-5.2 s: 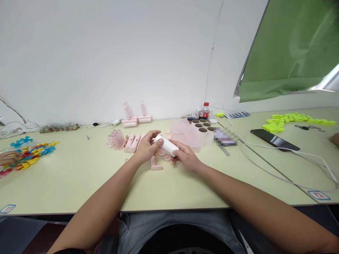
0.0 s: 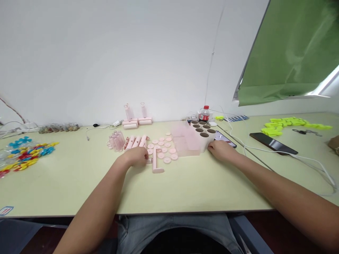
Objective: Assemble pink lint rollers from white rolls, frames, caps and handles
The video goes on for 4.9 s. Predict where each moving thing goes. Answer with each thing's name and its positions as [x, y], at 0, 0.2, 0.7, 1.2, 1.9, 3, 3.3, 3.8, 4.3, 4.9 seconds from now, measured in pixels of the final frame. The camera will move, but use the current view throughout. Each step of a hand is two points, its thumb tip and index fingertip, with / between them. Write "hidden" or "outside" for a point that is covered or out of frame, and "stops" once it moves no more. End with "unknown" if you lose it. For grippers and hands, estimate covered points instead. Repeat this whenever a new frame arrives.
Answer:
pink roller frame: [155, 161] [155, 162] [170, 151] [178, 164] [145, 126] [137, 137] stops
clear pink handle tube: [149, 160] [149, 161] [157, 152] [162, 160] [171, 171] [172, 172] [172, 160] [155, 140] [157, 140] [120, 123]
pink heart-loop handle cap: hidden hidden hidden hidden hidden hidden hidden [163, 152] [169, 150] [170, 152]
left hand: [143, 165]/[147, 162] [144, 166]/[147, 162] [162, 156]/[161, 151] [178, 167]/[176, 159] [181, 185]/[169, 179] [181, 185]/[172, 177] [173, 169]/[172, 163] [156, 133]/[156, 135] [160, 135]/[164, 144] [119, 115]/[127, 125]
right hand: [209, 147]/[210, 153] [208, 147]/[208, 151] [177, 154]/[173, 150] [176, 164]/[172, 164] [150, 130]/[150, 132] [138, 135]/[137, 131] [144, 126]/[143, 126] [160, 155]/[163, 161] [168, 150]/[170, 161] [168, 150]/[173, 161]

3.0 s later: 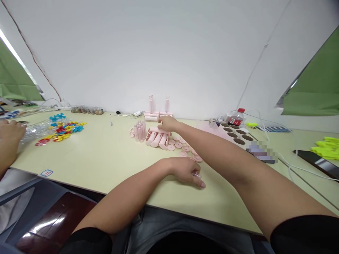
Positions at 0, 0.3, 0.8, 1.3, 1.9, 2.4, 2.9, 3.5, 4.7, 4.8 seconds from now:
clear pink handle tube: [196, 174] [200, 161] [183, 136] [186, 136] [150, 113] [125, 130] [129, 130] [135, 133] stops
pink heart-loop handle cap: hidden hidden [190, 150] [198, 150] [197, 151] [189, 158] [187, 163] [186, 163] hidden hidden
left hand: [207, 189]/[194, 179] [200, 170]/[199, 164] [190, 129]/[185, 131] [193, 132]/[193, 142] [152, 104]/[156, 116] [129, 137]/[125, 135] [131, 137]/[128, 134] [142, 142]/[136, 146] [132, 141]/[129, 142] [134, 140]/[129, 140]
right hand: [159, 128]/[159, 124] [169, 120]/[167, 119] [187, 153]/[187, 159] [199, 150]/[196, 161] [197, 150]/[199, 162] [188, 160]/[191, 168] [186, 166]/[194, 172] [186, 167]/[193, 174] [184, 180]/[177, 179] [184, 180]/[177, 178]

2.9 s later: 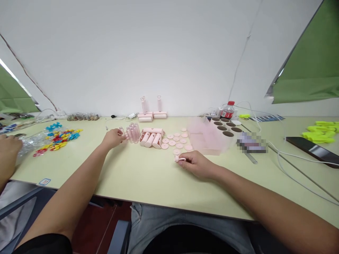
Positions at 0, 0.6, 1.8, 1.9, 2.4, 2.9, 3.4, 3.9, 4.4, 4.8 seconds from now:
clear pink handle tube: [123, 133] [129, 135] [130, 136] [130, 136] hidden hidden hidden hidden hidden hidden
translucent pink roller cover: [160, 116] [160, 116] [160, 116] [160, 116] [160, 116] [160, 116] [160, 116] [198, 112] [187, 138] [200, 144]
white lint roll: hidden hidden hidden hidden hidden hidden hidden [198, 111] [187, 138] [187, 146]
pink roller frame: [160, 113] [160, 113] [160, 113] [160, 113] [160, 113] [160, 113] [160, 113] [187, 110] [178, 137] [178, 144]
clear pink handle tube: [159, 107] [159, 107] [159, 107] [159, 107] [159, 107] [161, 105] [160, 106] [172, 109] [174, 139] [174, 144]
pink heart-loop handle cap: [159, 98] [159, 98] [159, 98] [159, 98] [159, 98] [158, 100] [156, 103] [152, 107] hidden hidden
left hand: [126, 140]/[122, 137] [137, 144]/[131, 148] [128, 143]/[125, 144] [129, 142]/[125, 143] [124, 115]/[121, 115] [159, 103]/[159, 95] [159, 100]/[159, 99] [151, 99]/[149, 99] [173, 140]/[175, 135] [174, 144]/[176, 142]
right hand: [179, 162]/[187, 168] [178, 164]/[186, 170] [177, 177]/[171, 176] [177, 177]/[171, 176] [175, 178]/[170, 178] [174, 182]/[166, 177] [174, 183]/[166, 178] [196, 135]/[201, 120] [189, 144]/[190, 134] [198, 143]/[196, 127]

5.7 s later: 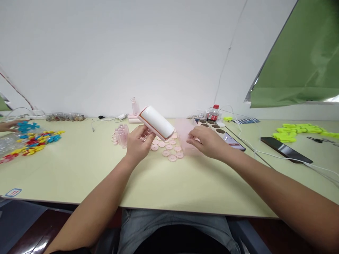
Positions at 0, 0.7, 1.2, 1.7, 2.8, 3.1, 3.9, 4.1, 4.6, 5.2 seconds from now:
translucent pink roller cover: [193, 141] [190, 140] [192, 141] hidden [201, 140] stops
white lint roll: [158, 121] [163, 126] [165, 129] [172, 136] [174, 154] [176, 152] [179, 144] [176, 145] stops
pink roller frame: [152, 128] [156, 131] [160, 133] [167, 139] [175, 164] [176, 162] [177, 156] [175, 159] [161, 165] [161, 164]
clear pink handle tube: [146, 135] [150, 137] [155, 138] [160, 143] [166, 181] [169, 183] [163, 168] [160, 168] [151, 161] [150, 162]
pink heart-loop handle cap: hidden hidden hidden hidden [152, 204] [158, 210] [151, 182] [146, 182] hidden hidden
left hand: [155, 133]/[153, 131] [157, 136]/[156, 134] [159, 138]/[158, 136] [166, 144]/[165, 142] [168, 152]/[161, 147] [168, 149]/[159, 147] [172, 143]/[168, 139] [166, 144]/[169, 137] [157, 147]/[166, 138] [158, 143]/[162, 141]
right hand: [188, 139]/[190, 141] [188, 146]/[189, 145] [189, 144]/[186, 139] [183, 135]/[179, 133] [172, 164]/[166, 150] [173, 158]/[168, 149] [176, 148]/[176, 141] [174, 149]/[174, 141] stops

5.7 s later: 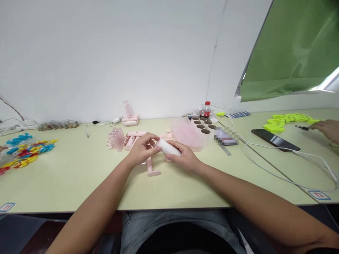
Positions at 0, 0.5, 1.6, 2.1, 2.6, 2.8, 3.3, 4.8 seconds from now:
white lint roll: [169, 148] [170, 149] [161, 141] [152, 136] [169, 143] [189, 136] [221, 138] [213, 136]
left hand: [162, 148]/[160, 141] [160, 148]/[156, 141] [154, 134]/[149, 133] [145, 129]/[142, 130] [162, 141]/[158, 143] [164, 145]/[162, 147] [163, 143]/[161, 148] [145, 166]/[145, 164]
right hand: [167, 156]/[164, 142] [168, 155]/[165, 143] [170, 147]/[166, 144] [170, 151]/[171, 140] [171, 150]/[173, 137] [190, 132]/[197, 118] [217, 134]/[230, 123] [212, 134]/[212, 122]

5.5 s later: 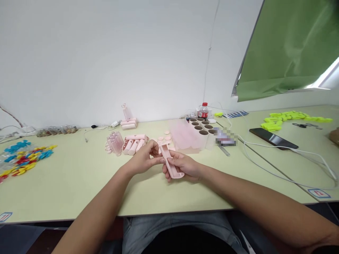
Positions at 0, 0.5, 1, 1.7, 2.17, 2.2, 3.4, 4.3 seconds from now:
pink roller frame: [170, 162] [172, 167] [175, 151] [135, 134] [133, 136] [133, 136] [136, 136] [136, 136]
clear pink handle tube: [159, 154] hidden hidden hidden hidden hidden [153, 145] [107, 145]
pink heart-loop handle cap: hidden hidden hidden hidden hidden hidden [166, 154] [164, 163]
left hand: [166, 160]/[160, 155] [170, 167]/[169, 165] [173, 162]/[162, 169] [180, 177]/[169, 177] [181, 179]/[169, 177] [181, 179]/[170, 176] [153, 137]/[155, 145] [113, 147]/[109, 150]
right hand: [167, 159]/[162, 159] [171, 165]/[164, 163] [171, 147]/[171, 149] [138, 136]/[139, 135] [136, 140]/[137, 138] [136, 139]/[137, 136] [164, 154]/[169, 161] [160, 166]/[170, 170]

